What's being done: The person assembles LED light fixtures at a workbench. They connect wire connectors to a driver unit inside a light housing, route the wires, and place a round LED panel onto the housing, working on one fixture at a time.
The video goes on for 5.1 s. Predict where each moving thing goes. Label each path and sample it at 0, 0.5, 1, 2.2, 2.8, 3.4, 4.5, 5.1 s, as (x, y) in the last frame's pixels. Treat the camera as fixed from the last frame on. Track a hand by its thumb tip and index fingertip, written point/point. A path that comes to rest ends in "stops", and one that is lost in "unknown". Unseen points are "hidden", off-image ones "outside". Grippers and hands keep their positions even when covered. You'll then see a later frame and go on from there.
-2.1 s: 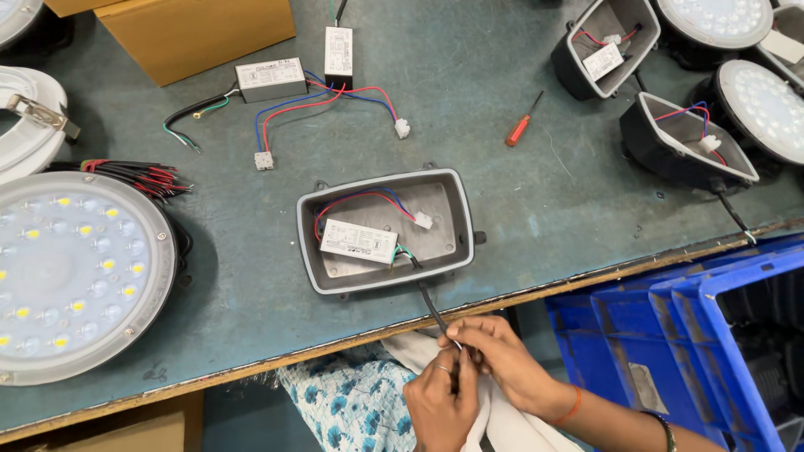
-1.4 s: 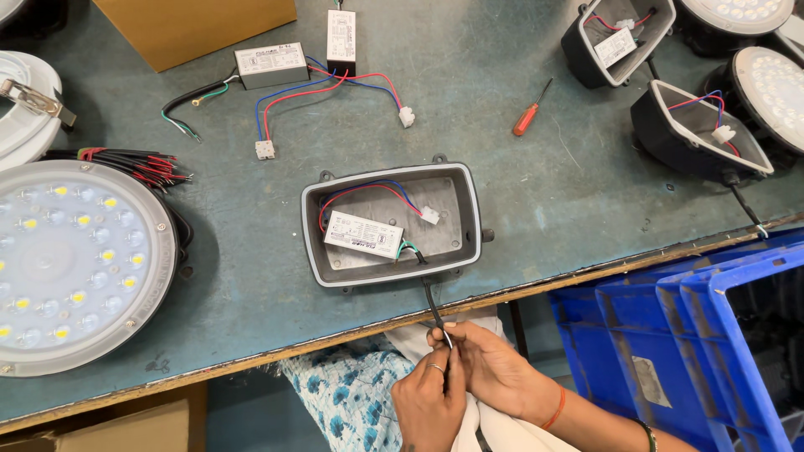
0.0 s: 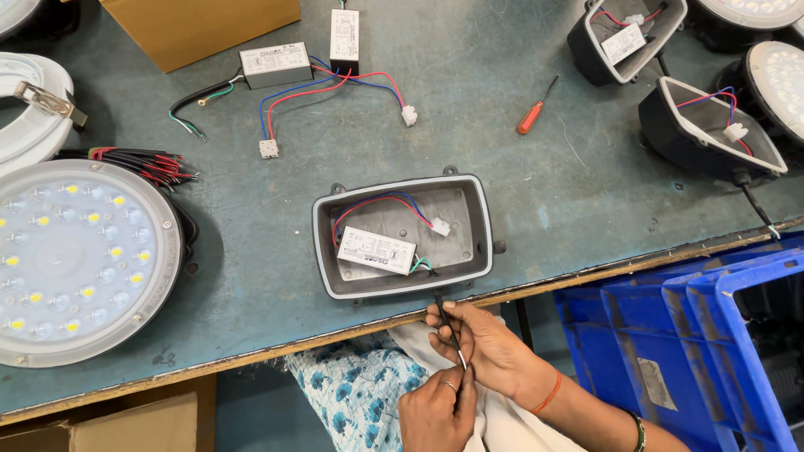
grey light housing with driver and black cable: (403, 237) (408, 228) (421, 231) (408, 220) (403, 221) (401, 217) (410, 225) (409, 220)
left hand: (469, 378)/(462, 377) (436, 305)/(428, 282) (472, 270)/(468, 223) (461, 224)/(455, 210) (453, 224)/(450, 211) (457, 216)/(453, 195) (466, 249)/(459, 214) (464, 242)/(459, 209)
right hand: (449, 305)/(436, 312) (481, 285)/(465, 283) (500, 259)/(502, 248) (498, 268)/(487, 252) (494, 210)/(500, 197) (493, 201)/(497, 186) (503, 243)/(506, 230) (501, 235)/(503, 222)

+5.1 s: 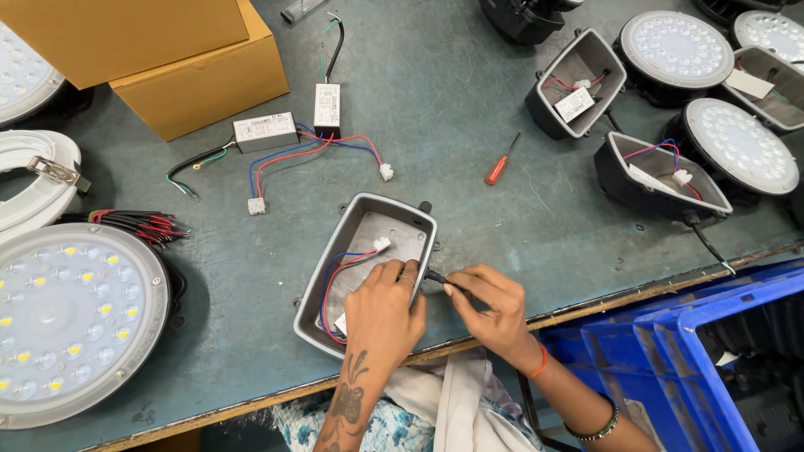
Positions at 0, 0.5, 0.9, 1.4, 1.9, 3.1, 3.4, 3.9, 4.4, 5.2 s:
left hand: (418, 295)/(412, 264) (414, 291)/(410, 260) (411, 287)/(405, 257) (409, 286)/(405, 256) (412, 285)/(404, 255) (411, 295)/(403, 264) (408, 301)/(403, 271) (416, 309)/(413, 282) stops
right hand: (450, 287)/(451, 276) (449, 279)/(446, 270) (443, 284)/(443, 273) (443, 271)/(442, 261) (441, 275)/(443, 266) (436, 278)/(435, 273) (439, 298)/(440, 279) (451, 302)/(451, 290) (448, 287)/(448, 282) (444, 294)/(448, 285)

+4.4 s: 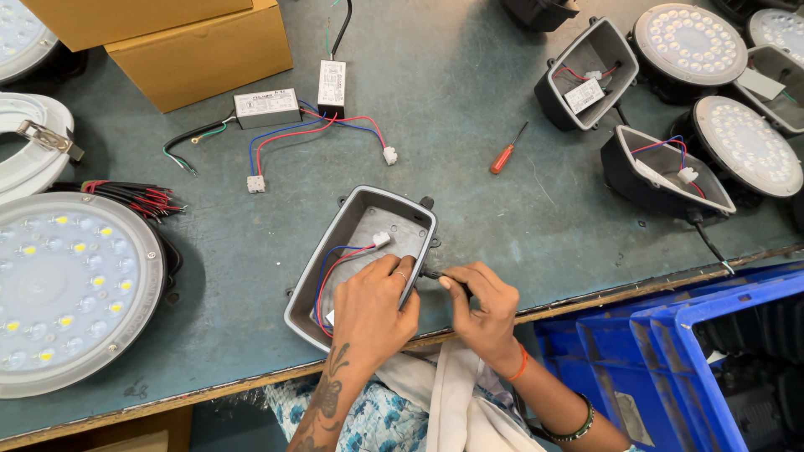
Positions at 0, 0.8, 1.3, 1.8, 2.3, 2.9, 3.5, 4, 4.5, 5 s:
grey light housing with driver and black cable: (362, 270) (362, 270) (376, 277) (390, 292) (388, 289) (386, 295) (387, 294) (386, 292) (386, 292) (380, 288)
left hand: (413, 291)/(410, 262) (414, 294)/(411, 264) (418, 313)/(420, 278) (417, 341)/(428, 313) (422, 341)/(441, 296) (459, 395)/(454, 393) (438, 398)/(436, 412) (441, 393)/(437, 403) (441, 393)/(435, 395) (444, 393)/(428, 405)
right hand: (447, 276)/(447, 271) (442, 282)/(448, 273) (449, 308)/(445, 295) (452, 350)/(439, 349) (455, 338)/(447, 355) (441, 359)/(424, 371) (431, 358)/(421, 373) (433, 353)/(420, 360) (433, 354)/(417, 355) (437, 356)/(446, 337)

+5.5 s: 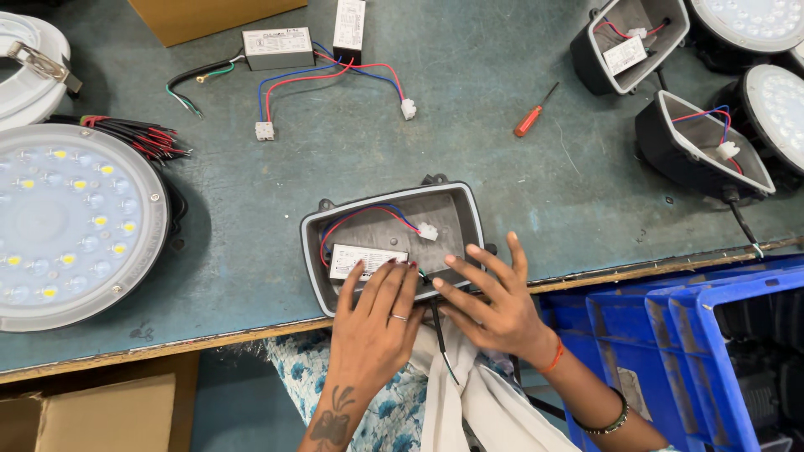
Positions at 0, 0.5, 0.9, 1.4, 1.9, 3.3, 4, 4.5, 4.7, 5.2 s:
left hand: (418, 309)/(412, 268) (424, 313)/(423, 279) stops
right hand: (444, 306)/(438, 283) (441, 307)/(437, 279) (440, 303)/(439, 277) (437, 304)/(441, 280) (445, 320)/(463, 293) (440, 301)/(445, 286) (447, 319)/(453, 308) (432, 330)/(434, 327) (435, 333)/(434, 330) (438, 331)/(444, 321)

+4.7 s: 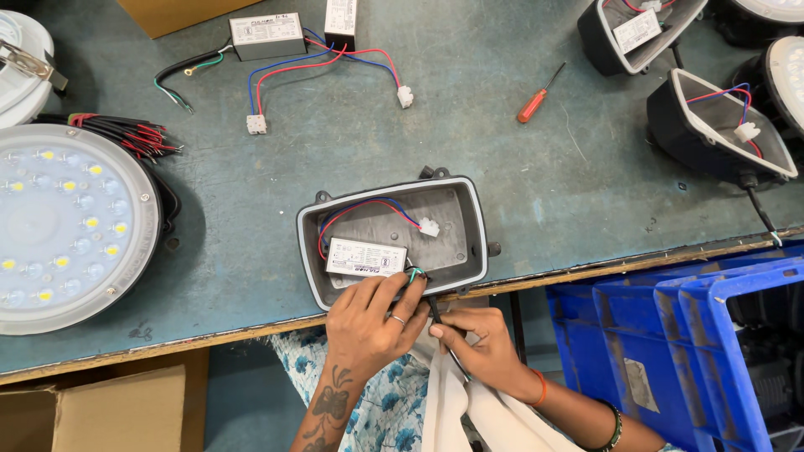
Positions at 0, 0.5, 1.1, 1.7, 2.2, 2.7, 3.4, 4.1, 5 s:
left hand: (421, 301)/(419, 277) (422, 302)/(422, 278) (424, 304)/(422, 281) (425, 303)/(423, 278) (424, 306)/(422, 279) (425, 312)/(424, 282) (421, 313)/(419, 283) (419, 339)/(408, 334) (437, 353)/(438, 357)
right hand: (436, 331)/(436, 329) (439, 330)/(446, 320) (444, 303)/(440, 281) (440, 300)/(441, 283) (444, 303)/(438, 283) (441, 304)/(440, 284) (438, 310)/(437, 286) (437, 322)/(436, 307) (434, 307)/(416, 315)

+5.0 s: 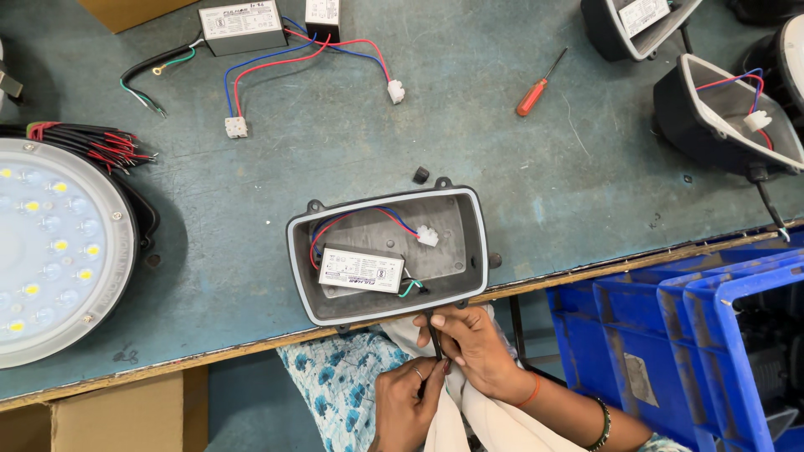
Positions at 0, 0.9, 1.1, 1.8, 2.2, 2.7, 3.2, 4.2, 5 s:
grey light housing with driver and black cable: (387, 255) (384, 253) (384, 253) (383, 252) (382, 252) (382, 252) (387, 253) (407, 251) (357, 177)
left hand: (441, 365)/(442, 369) (468, 391)/(453, 390) (474, 420)/(448, 406) (454, 432)/(443, 427) (442, 420)/(441, 416) (424, 427)/(424, 427) (409, 399)/(407, 393) (476, 288)/(488, 240) (387, 241)/(400, 202)
right hand: (436, 319)/(419, 327) (442, 336)/(427, 330) (444, 351)/(429, 348) (442, 360)/(430, 350) (442, 360)/(429, 352) (446, 358)/(434, 345) (477, 349)/(460, 317) (587, 237)/(581, 227) (534, 242)/(529, 232)

